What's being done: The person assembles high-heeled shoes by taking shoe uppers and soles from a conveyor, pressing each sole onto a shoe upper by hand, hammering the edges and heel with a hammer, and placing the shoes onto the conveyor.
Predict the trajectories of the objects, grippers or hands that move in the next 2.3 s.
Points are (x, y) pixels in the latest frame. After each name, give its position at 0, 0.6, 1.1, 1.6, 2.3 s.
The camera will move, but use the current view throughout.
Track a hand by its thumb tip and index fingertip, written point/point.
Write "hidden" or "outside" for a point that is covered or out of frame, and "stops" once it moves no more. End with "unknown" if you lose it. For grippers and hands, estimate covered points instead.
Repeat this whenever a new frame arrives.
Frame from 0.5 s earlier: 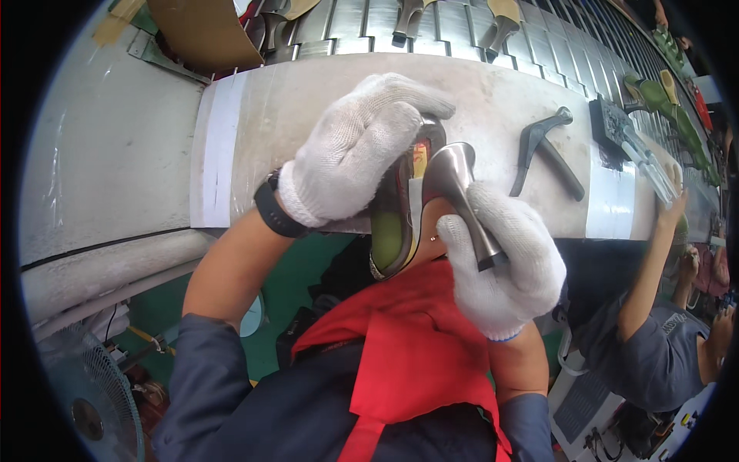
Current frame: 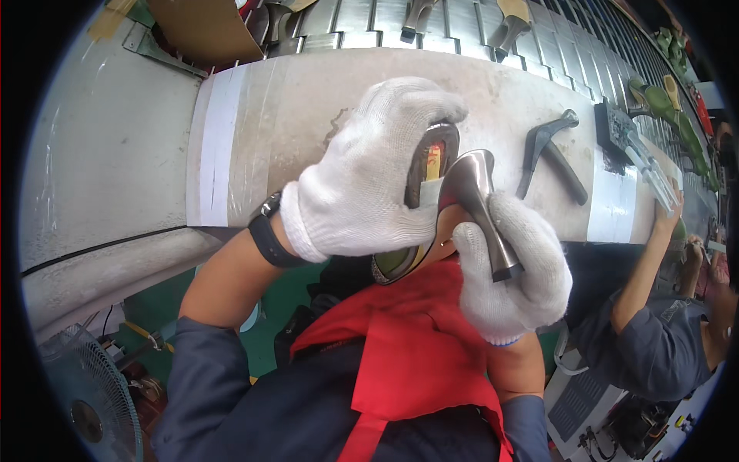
green shoe upper on a last: (420, 191) (396, 221) (390, 253) (389, 249) (401, 203)
tan sole with metallic high heel: (464, 201) (445, 181) (426, 181) (420, 178) (448, 175)
left hand: (435, 201)/(458, 97) (413, 171)/(441, 102) (422, 254)/(437, 108) (413, 243)/(435, 111) (461, 74)/(480, 90)
right hand: (455, 224)/(488, 194) (439, 206)/(470, 174) (427, 213)/(444, 174) (421, 222)/(434, 179) (456, 141)/(475, 131)

